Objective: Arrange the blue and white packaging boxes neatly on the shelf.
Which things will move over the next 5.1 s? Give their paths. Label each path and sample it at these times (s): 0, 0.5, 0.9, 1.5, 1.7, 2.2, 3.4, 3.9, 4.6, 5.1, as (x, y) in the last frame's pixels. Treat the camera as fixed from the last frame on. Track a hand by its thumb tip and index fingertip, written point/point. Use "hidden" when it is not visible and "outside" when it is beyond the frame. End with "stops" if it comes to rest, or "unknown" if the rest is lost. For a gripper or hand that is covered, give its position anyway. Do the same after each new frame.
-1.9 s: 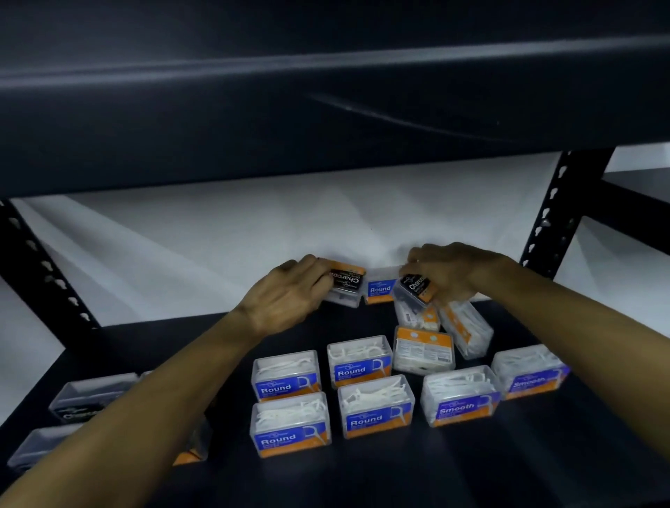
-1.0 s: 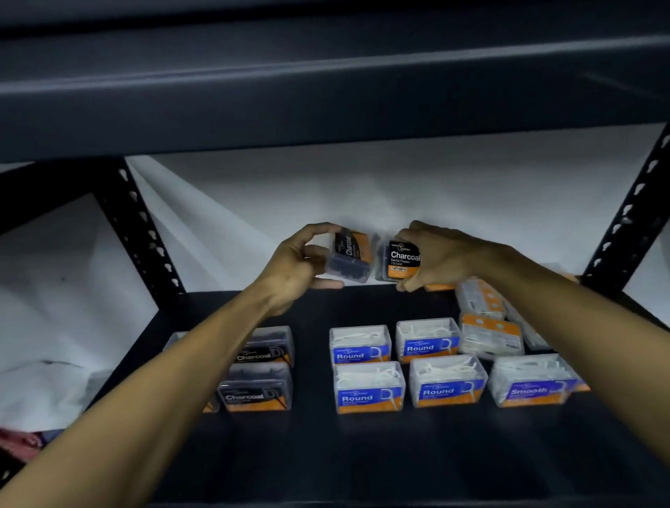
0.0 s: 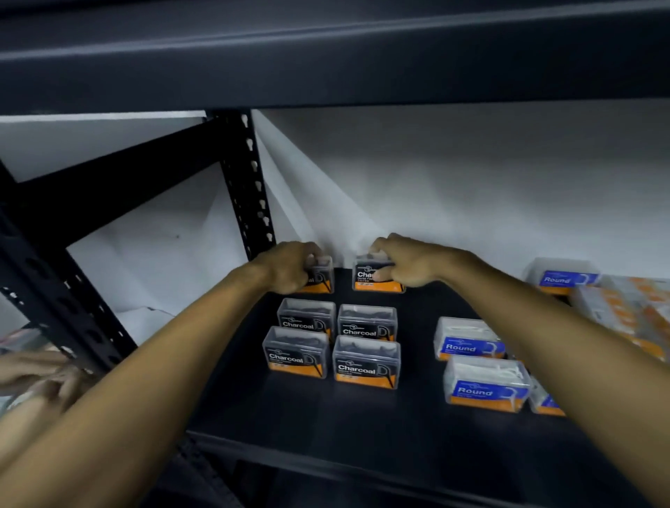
black Charcoal floss pick box: (312, 275) (311, 288) (311, 288) (313, 289) (312, 288) (369, 289) stops
black Charcoal floss pick box: (378, 274) (364, 290) (365, 292) (367, 293) (366, 293) hidden (369, 293) stops
blue Round floss pick box: (620, 351) (620, 351) (620, 351) (620, 351) (620, 351) hidden (642, 313) outside outside outside
purple-blue Smooth floss pick box: (605, 309) (605, 309) (605, 309) (605, 309) (605, 309) hidden hidden (617, 315) (635, 287) (631, 258)
left hand: (299, 277)/(322, 259) (306, 288)/(329, 278) (311, 284)/(326, 271) (309, 282)/(323, 273) (317, 281)/(325, 266) (406, 236)/(406, 230) (575, 279)/(570, 269) (644, 317)/(599, 297) (642, 267)/(634, 276) (595, 240)/(614, 264)
right hand: (374, 272)/(372, 249) (359, 296)/(358, 275) (360, 299)/(358, 277) (365, 296)/(361, 276) (363, 296)/(360, 272) (476, 257)/(471, 242) (665, 320)/(648, 287) outside outside outside

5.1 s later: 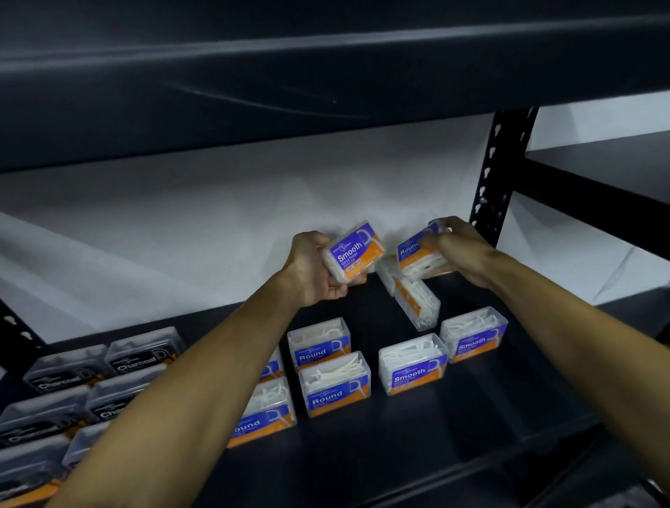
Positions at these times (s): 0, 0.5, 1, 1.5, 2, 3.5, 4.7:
blue Round floss pick box: (422, 249) (397, 251) (421, 236) (439, 247) (412, 247) (239, 334) (251, 332)
purple-blue Smooth floss pick box: (354, 251) (324, 250) (360, 284) (393, 324) stops
left hand: (333, 240)/(352, 257) (318, 231)/(334, 248) (357, 266)/(353, 274) (401, 316)/(386, 308) (391, 313)/(374, 295) (255, 423)/(252, 351) (263, 322)/(255, 322)
right hand: (419, 242)/(424, 231) (393, 237)/(394, 235) (423, 235)/(435, 217) (443, 251)/(446, 229) (416, 251)/(418, 226) (244, 342)/(230, 321) (291, 289)/(283, 270)

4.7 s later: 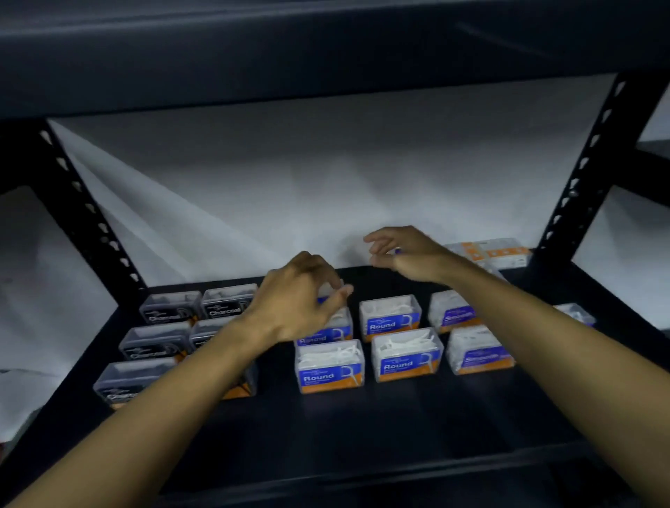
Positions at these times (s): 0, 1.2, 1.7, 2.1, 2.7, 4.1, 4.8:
blue Round floss pick box: hidden (418, 254) (419, 242) (397, 229) (389, 271) (387, 284) (396, 281)
purple-blue Smooth floss pick box: hidden (497, 289) (519, 257) (505, 243) (507, 234) (526, 301) (529, 298)
left hand: (350, 285)/(337, 285) (422, 256)/(409, 234) (421, 232)/(405, 214) (387, 210)/(392, 223) (390, 263)/(389, 242) (388, 285)/(388, 271) (453, 243)/(439, 232)
right hand: (370, 261)/(362, 243) (487, 279)/(475, 262) (534, 257)/(519, 242) (507, 234)/(502, 236) (514, 226)/(498, 210) (538, 300)/(511, 284) (545, 251)/(525, 239)

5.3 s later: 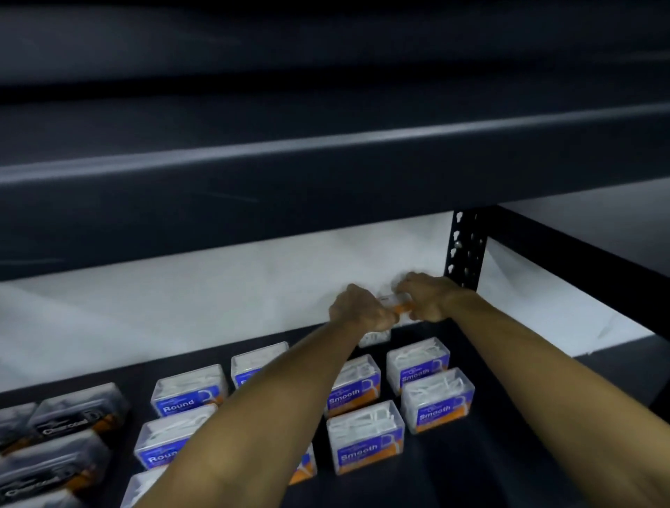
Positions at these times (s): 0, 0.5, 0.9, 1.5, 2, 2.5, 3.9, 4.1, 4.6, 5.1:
purple-blue Smooth floss pick box: (374, 329) (356, 325) (339, 291) (333, 300) (295, 308) (333, 340) (340, 341) (340, 341) (340, 342) (347, 348)
purple-blue Smooth floss pick box: (403, 309) (399, 310) (398, 312) (394, 289) (371, 302) (392, 301) (394, 333) (393, 333) (393, 332) (401, 339)
left hand: (399, 319)/(361, 306) (368, 301)/(362, 311) (322, 275)/(342, 291) (335, 291)/(334, 297) (290, 294)/(292, 301) (332, 336)/(333, 318) (341, 349)/(341, 323) (340, 347)/(341, 323) (343, 341)/(341, 321) (349, 349)/(347, 334)
right hand: (413, 313)/(396, 292) (406, 329)/(396, 295) (401, 334)/(391, 296) (386, 262)/(390, 282) (359, 288)/(371, 290) (384, 302)/(377, 274) (392, 336)/(379, 319) (392, 338)/(377, 321) (384, 332)/(376, 317) (391, 336)/(380, 331)

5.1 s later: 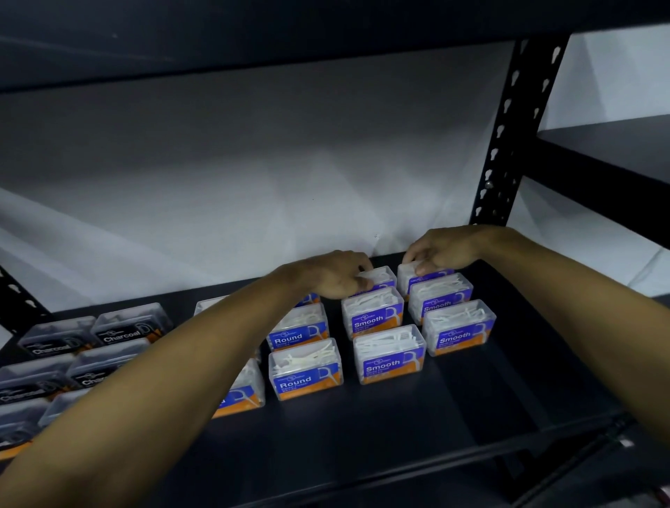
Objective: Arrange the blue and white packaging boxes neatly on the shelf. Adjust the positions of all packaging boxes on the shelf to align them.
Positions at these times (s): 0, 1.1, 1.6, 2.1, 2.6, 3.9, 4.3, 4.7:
purple-blue Smooth floss pick box: (373, 311) (373, 311) (374, 301) (380, 301) (387, 300) hidden (389, 297) (390, 296)
purple-blue Smooth floss pick box: (389, 354) (395, 346) (389, 330) (390, 328) (388, 330) (391, 331) (390, 327) (388, 323)
purple-blue Smooth floss pick box: (459, 328) (454, 330) (450, 318) (450, 317) (449, 315) (449, 317) (446, 318) (443, 316)
left hand: (374, 281)/(372, 269) (380, 364)/(380, 345) (376, 349)/(377, 332) (386, 344)/(380, 313) (374, 288)/(341, 272) (403, 277)/(358, 243) (396, 358)/(377, 268) (391, 345)/(380, 271)
right hand: (415, 271)/(404, 267) (463, 341)/(451, 309) (460, 326)/(447, 300) (455, 332)/(450, 291) (458, 259)/(455, 249) (443, 262)/(443, 242) (445, 345)/(417, 256) (441, 334)/(419, 259)

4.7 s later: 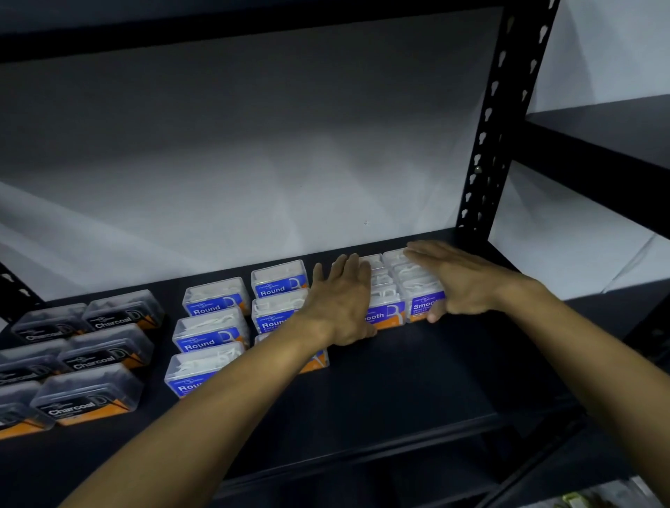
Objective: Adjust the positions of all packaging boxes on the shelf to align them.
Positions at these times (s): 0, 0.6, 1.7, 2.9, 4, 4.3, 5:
left hand: (377, 329)/(367, 256) (368, 253)/(327, 254) (340, 258)/(348, 274) (345, 257)/(336, 271) (381, 321)/(377, 252) (357, 284)/(347, 240) (224, 284)/(228, 288)
right hand: (426, 317)/(406, 244) (454, 232)/(456, 228) (463, 243)/(428, 253) (456, 242)/(439, 251) (417, 312)/(399, 247) (376, 296)/(368, 238) (264, 269)/(269, 275)

